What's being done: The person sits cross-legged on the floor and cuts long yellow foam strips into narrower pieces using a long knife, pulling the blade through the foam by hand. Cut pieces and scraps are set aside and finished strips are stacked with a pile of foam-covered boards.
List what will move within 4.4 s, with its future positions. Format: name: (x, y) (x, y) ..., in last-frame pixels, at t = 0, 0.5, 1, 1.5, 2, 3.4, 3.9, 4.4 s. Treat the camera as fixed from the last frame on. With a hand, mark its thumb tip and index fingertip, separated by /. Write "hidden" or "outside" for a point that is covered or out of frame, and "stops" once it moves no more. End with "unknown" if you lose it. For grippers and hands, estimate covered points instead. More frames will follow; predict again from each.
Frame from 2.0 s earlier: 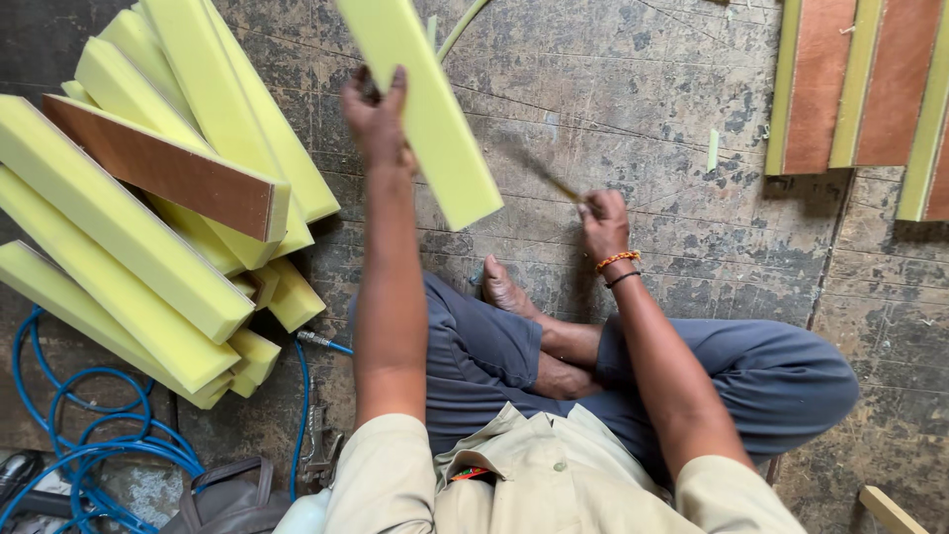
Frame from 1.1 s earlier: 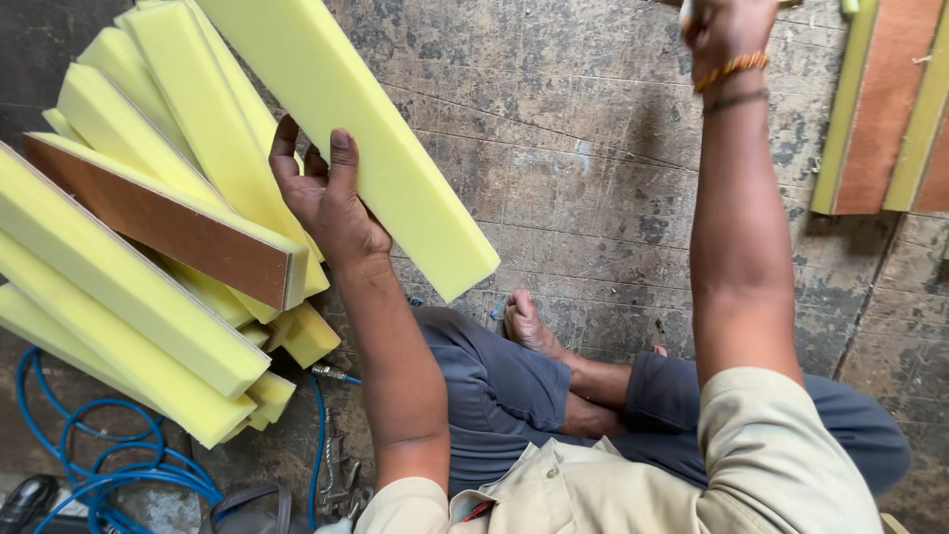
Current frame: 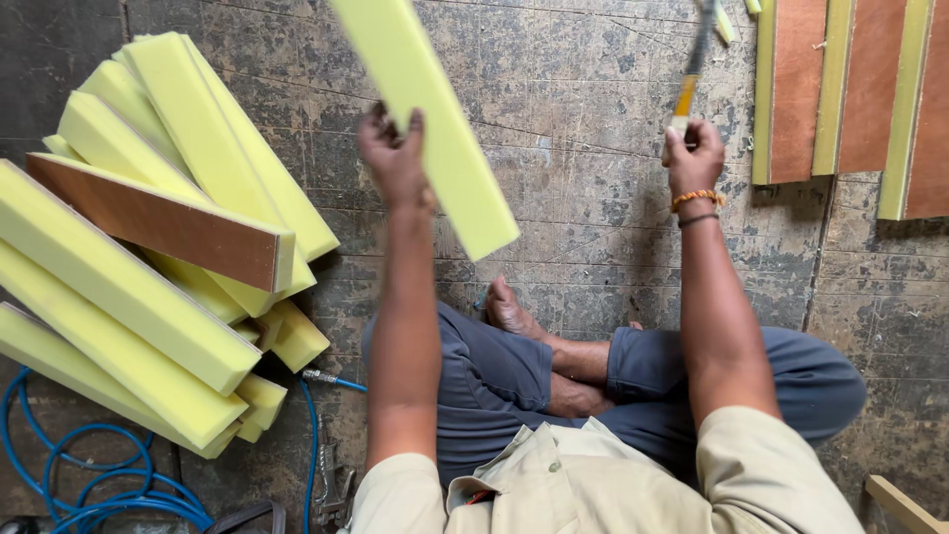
long knife with yellow-taped handle: (697, 56) (683, 105) (514, 33) (502, 44) (504, 54) (499, 64) (501, 59) (504, 84)
yellow foam-covered board: (424, 107) (507, 106) (504, 111) (508, 129) (509, 131) (510, 120) (513, 111) (519, 114)
left hand: (421, 109)/(398, 101) (515, 146)/(482, 109) (513, 237)/(501, 168) (514, 220)/(503, 172) (516, 217)/(505, 172) (515, 234)/(491, 174) (493, 214)/(497, 203) (497, 208)/(502, 203)
right hand: (669, 129)/(674, 131) (621, 201)/(636, 192) (517, 115)/(530, 80) (500, 76)/(512, 42) (505, 97)/(516, 67) (512, 135)/(522, 106) (506, 104)/(516, 72) (512, 138)/(520, 109)

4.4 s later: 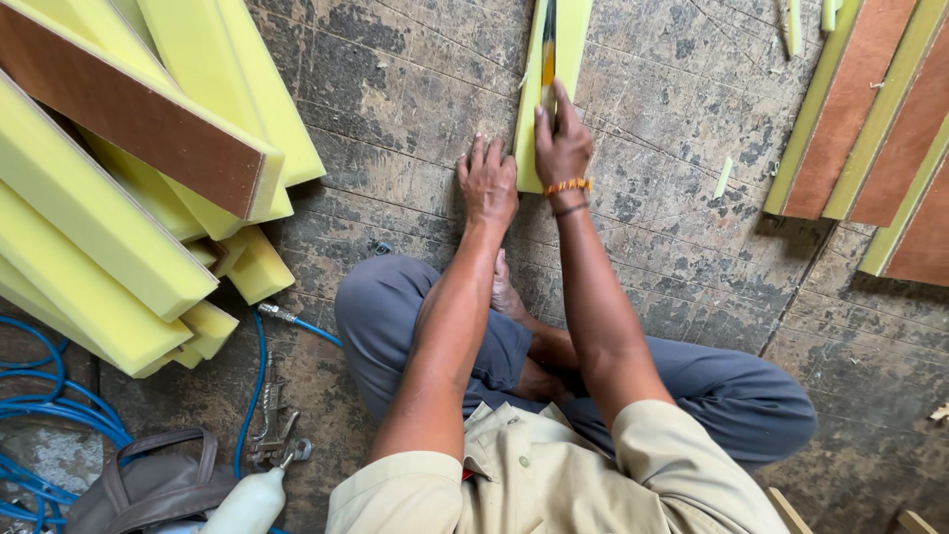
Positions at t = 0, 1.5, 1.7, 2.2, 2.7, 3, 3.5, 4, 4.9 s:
long knife with yellow-taped handle: (549, 33) (536, 105) (536, 118) (538, 130) (531, 169) (529, 175) (529, 201) (509, 236) (521, 271)
yellow foam-covered board: (552, 71) (552, 91) (555, 94) (555, 107) (553, 106) (555, 97) (553, 145) (552, 105) (557, 62)
long thin foam offcut: hidden hidden hidden hidden (521, 109) (528, 66) (538, 69) (557, 74) (557, 74)
left hand: (503, 170)/(509, 166) (504, 182)/(506, 170) (500, 176)/(505, 174) (506, 174)/(507, 173) (508, 171)/(506, 170) (514, 103)/(527, 107) (555, 115)/(556, 118) (551, 118)/(556, 102) (549, 147)/(551, 57)
right hand: (540, 98)/(558, 66) (524, 183)/(544, 155) (523, 196)/(544, 167) (525, 212)/(545, 183) (519, 259)/(539, 232) (520, 259)/(540, 232) (521, 242)/(539, 214) (520, 305)/(529, 277) (540, 336)/(545, 306)

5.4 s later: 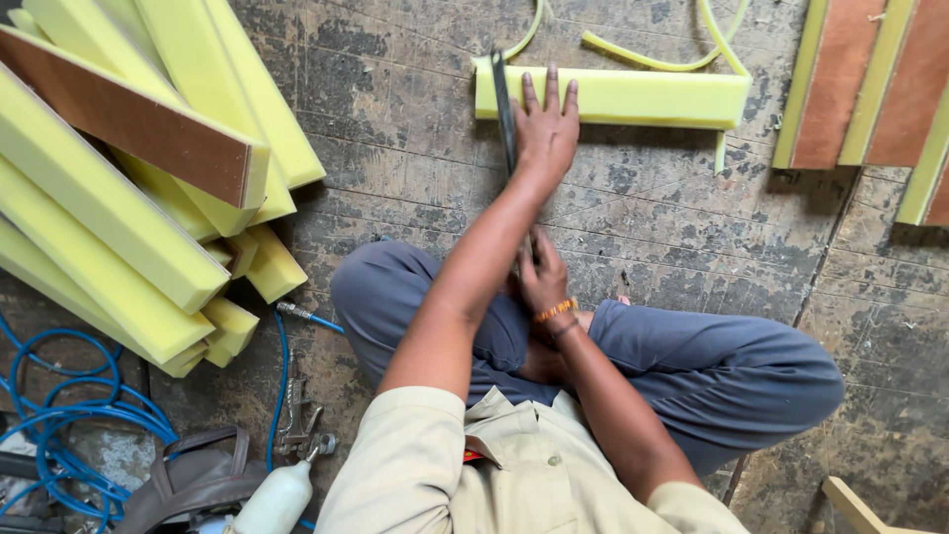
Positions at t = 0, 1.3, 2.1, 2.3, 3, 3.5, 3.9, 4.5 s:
long knife with yellow-taped handle: (507, 133) (518, 77) (504, 144) (498, 148) (490, 162) (487, 123) (496, 141) (554, 141)
yellow foam-covered board: (614, 98) (626, 95) (626, 94) (628, 93) (605, 54) outside (135, 200) (135, 200)
left hand: (549, 121)/(575, 72) (578, 98)/(586, 76) (583, 108)/(586, 90) (580, 109)/(584, 93) (506, 91)/(521, 22) (161, 200)/(49, 198) (236, 225)/(148, 217) (503, 219)/(492, 187)
right hand: (520, 247)/(530, 227) (511, 146)/(518, 130) (503, 225)/(510, 214) (502, 244)/(508, 234) (498, 216)/(505, 204) (497, 211)/(503, 196) (509, 216)/(506, 204) (601, 193)/(604, 187)

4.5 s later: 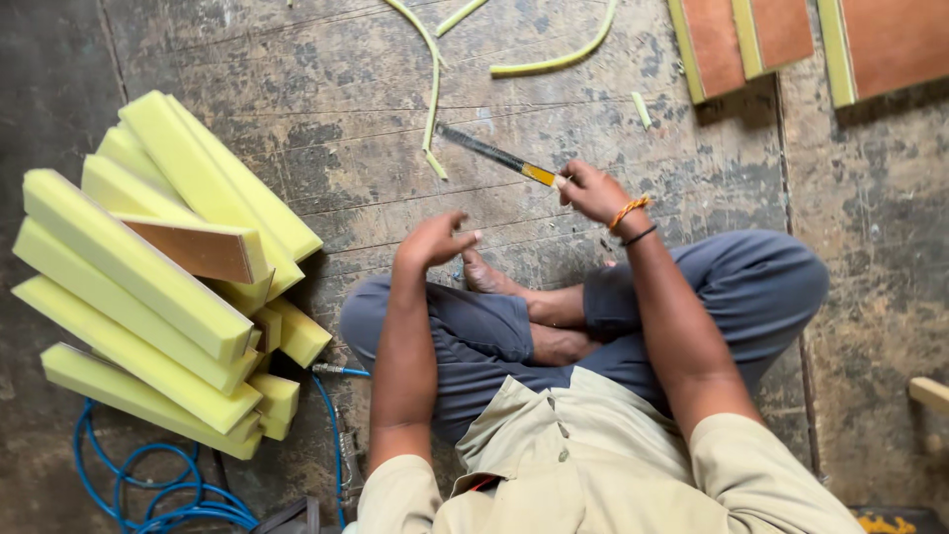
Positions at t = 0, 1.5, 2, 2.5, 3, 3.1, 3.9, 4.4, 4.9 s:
long knife with yellow-taped handle: (501, 157) outside outside outside (665, 27) (585, 58) (546, 100) (495, 75) (426, 56)
yellow foam-covered board: (771, 33) (771, 33) (771, 33) outside (595, 26) (508, 50) (439, 95) (446, 101) (461, 121)
left hand: (479, 235)/(463, 213) (497, 228)/(483, 209) (489, 230)/(474, 212) (488, 231)/(474, 214) (483, 192)/(463, 164) (469, 171)/(445, 147) (467, 145)/(446, 132) (479, 181)/(447, 162) (537, 239)/(519, 216)
right hand: (557, 185)/(560, 180) (782, 3)/outside outside (741, 53)/(802, 16) (631, 92)/(632, 90) (563, 136)/(556, 140) (553, 182)/(548, 173) (504, 164)/(511, 139) (440, 106)/(442, 67)

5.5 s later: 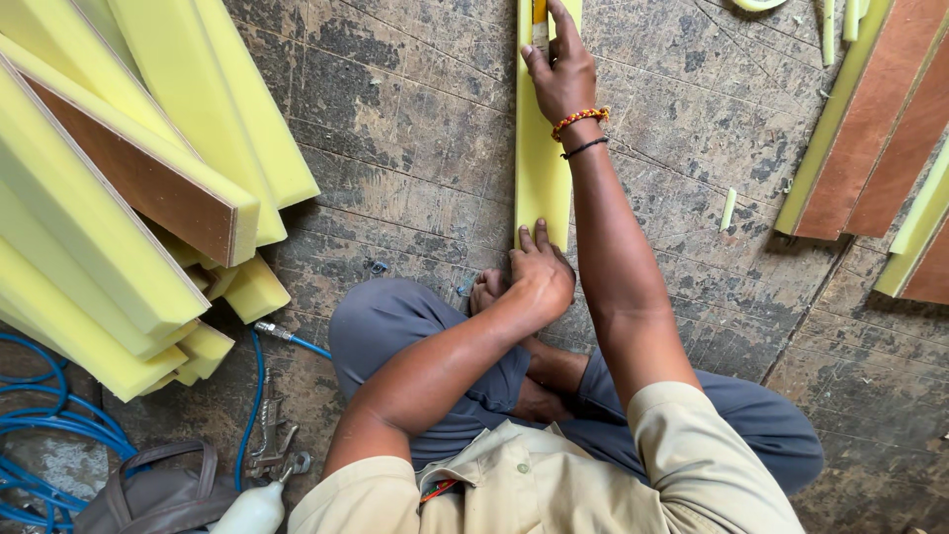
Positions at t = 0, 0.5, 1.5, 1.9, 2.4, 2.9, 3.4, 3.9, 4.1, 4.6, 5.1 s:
long knife with yellow-taped handle: (540, 12) (543, 31) (543, 54) (548, 27) (543, 36) (540, 51) (541, 46) (540, 92) (537, 142) (534, 171) (529, 203)
yellow foam-covered board: (540, 119) (537, 125) (552, 106) (540, 95) (550, 77) (556, 71) (554, 74) (558, 98) (557, 111) (556, 127) (550, 129)
left hand: (553, 276)/(544, 239) (556, 280)/(546, 249) (561, 253)/(553, 216) (565, 255)/(552, 198) (564, 256)/(552, 199) (521, 208)/(513, 181) (514, 181)/(515, 172) (518, 186)/(517, 173) (519, 184)/(517, 172) (516, 186)/(517, 173) (519, 168)/(513, 168)
right hand: (525, 46)/outside (528, 72)/(554, 23) (535, 134)/(558, 90) (534, 63)/(558, 15) (533, 108)/(555, 68) (533, 133)/(557, 90) (531, 111)/(553, 69) (535, 178)/(554, 143) (532, 213)/(550, 180) (527, 251)/(546, 220) (525, 289)/(541, 261)

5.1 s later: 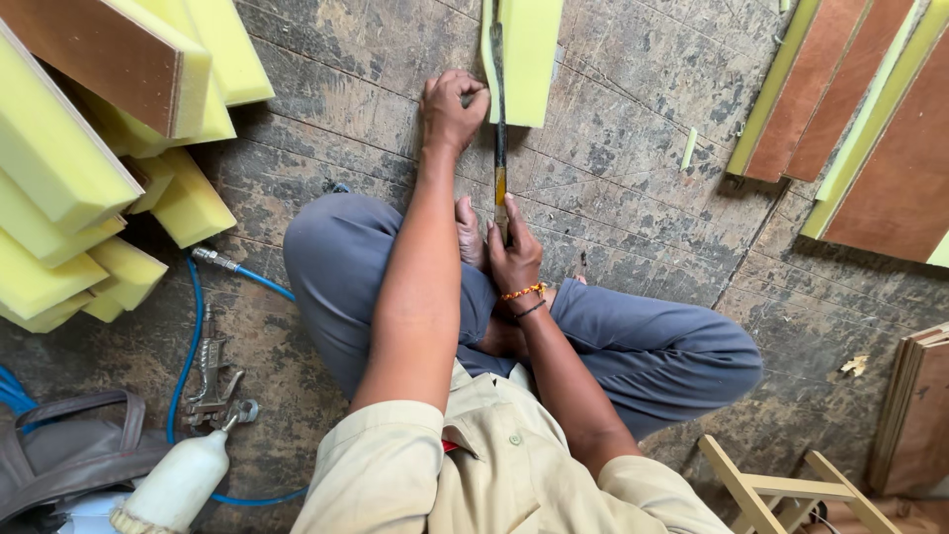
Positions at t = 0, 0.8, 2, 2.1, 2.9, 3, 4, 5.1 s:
long knife with yellow-taped handle: (500, 131) (548, 168) (449, 61) (449, 59) (453, 72) (451, 68) (463, 165) (594, 62)
yellow foam-covered board: (528, 47) (528, 47) (565, 9) (562, 13) (570, 15) (570, 12) outside (521, 49)
long thin foam offcut: (486, 47) (389, 13) outside stops
left hand: (489, 97)/(482, 98) (413, 25)/(354, 16) (529, 118)/(524, 72) (527, 116)/(523, 70) (523, 106)/(516, 71) (523, 104)/(516, 71) (498, 52)/outside (522, 128)/(536, 76)
right hand: (493, 223)/(510, 192) (529, 263)/(559, 233) (489, 184)/(497, 168) (489, 179)/(501, 157) (495, 188)/(503, 173) (494, 179)/(500, 168) (524, 230)/(523, 211) (565, 167)/(570, 161)

